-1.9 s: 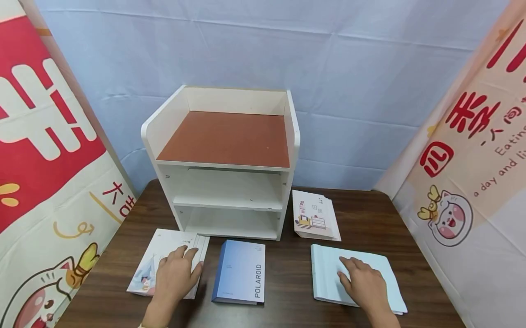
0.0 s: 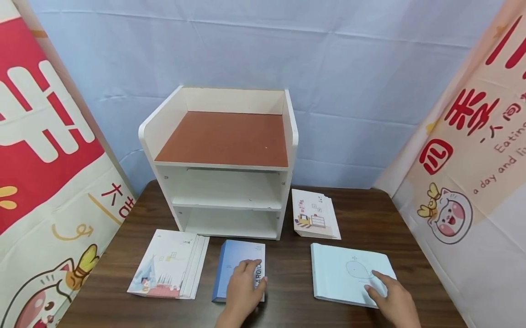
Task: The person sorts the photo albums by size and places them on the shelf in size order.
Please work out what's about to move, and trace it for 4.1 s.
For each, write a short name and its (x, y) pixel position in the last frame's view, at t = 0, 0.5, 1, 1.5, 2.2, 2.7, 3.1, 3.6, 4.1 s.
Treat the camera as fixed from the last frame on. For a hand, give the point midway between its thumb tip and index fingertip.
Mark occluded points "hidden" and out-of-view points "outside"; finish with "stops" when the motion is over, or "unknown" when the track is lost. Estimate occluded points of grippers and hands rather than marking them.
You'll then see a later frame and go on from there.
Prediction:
left hand: (269, 269) (282, 275) (295, 276) (306, 278) (315, 275) (321, 276) (326, 280) (328, 280) (327, 285)
right hand: (375, 280) (384, 280) (391, 280) (394, 278) (400, 281) (398, 285) (399, 285) (403, 284) (404, 288)

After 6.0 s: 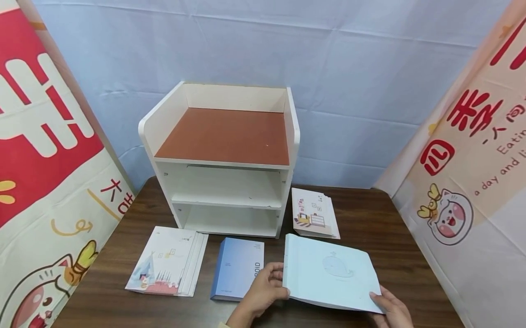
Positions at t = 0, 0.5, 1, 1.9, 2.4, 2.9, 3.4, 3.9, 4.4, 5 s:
light blue whale-cover album stack: (331, 272) (318, 267) (304, 265) (283, 259) (270, 255) (263, 249) (258, 240) (253, 230) (251, 217) (235, 202)
left hand: (293, 279) (278, 273) (263, 270) (240, 266) (228, 264) (219, 259) (214, 250) (208, 241) (203, 228) (184, 210)

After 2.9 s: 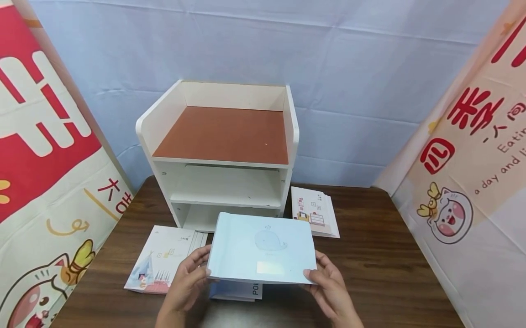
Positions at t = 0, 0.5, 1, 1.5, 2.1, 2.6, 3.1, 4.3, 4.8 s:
light blue whale-cover album stack: (263, 248) (258, 239) (253, 229) (251, 216) (235, 201) (228, 188) (221, 172) (220, 145) (220, 141)
left hand: (218, 258) (213, 249) (208, 240) (202, 227) (183, 209) (173, 197) (164, 182) (170, 159) (178, 151)
right hand: (312, 261) (307, 250) (306, 239) (305, 227) (291, 214) (286, 200) (281, 183) (272, 148) (269, 142)

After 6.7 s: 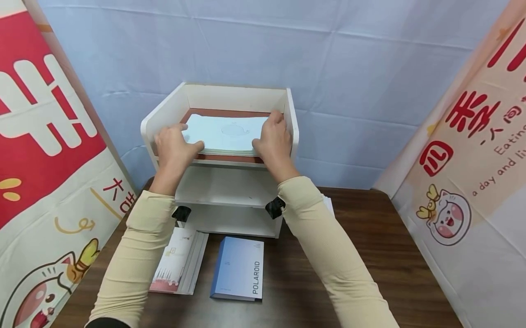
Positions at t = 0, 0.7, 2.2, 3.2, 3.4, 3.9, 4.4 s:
left hand: (200, 134) (201, 148) (201, 215) (190, 246) (189, 250) (180, 255) (165, 258)
right hand: (271, 129) (256, 150) (245, 218) (236, 246) (233, 250) (225, 259) (215, 262)

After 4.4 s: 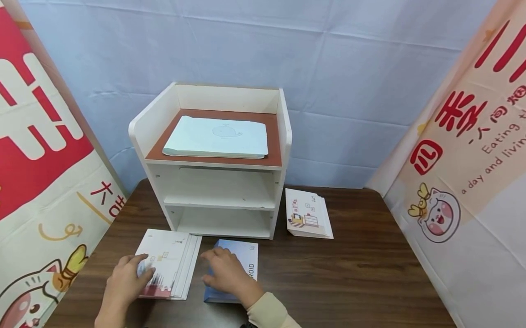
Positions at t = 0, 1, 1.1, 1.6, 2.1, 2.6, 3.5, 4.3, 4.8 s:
white tent-illustrated album stack: (161, 263) (161, 263) (161, 263) (162, 265) (162, 266) (161, 265) (159, 264) (164, 260) (170, 257)
left hand: (157, 263) (137, 269) (137, 270) (138, 271) (137, 272) (139, 273) (140, 276) (145, 274) (150, 273)
right hand: (209, 266) (197, 266) (196, 268) (193, 276) (191, 276) (192, 272) (198, 272) (199, 269) (204, 268)

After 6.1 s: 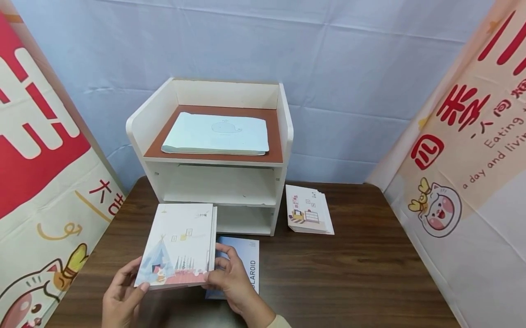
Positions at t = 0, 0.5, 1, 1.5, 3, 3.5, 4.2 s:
white tent-illustrated album stack: (178, 245) (180, 234) (184, 222) (188, 209) (190, 190) (194, 185) (193, 185)
left hand: (153, 268) (156, 257) (159, 244) (164, 230) (167, 202) (170, 202) (172, 205)
right hand: (217, 260) (217, 250) (220, 240) (222, 229) (222, 207) (224, 205) (220, 208)

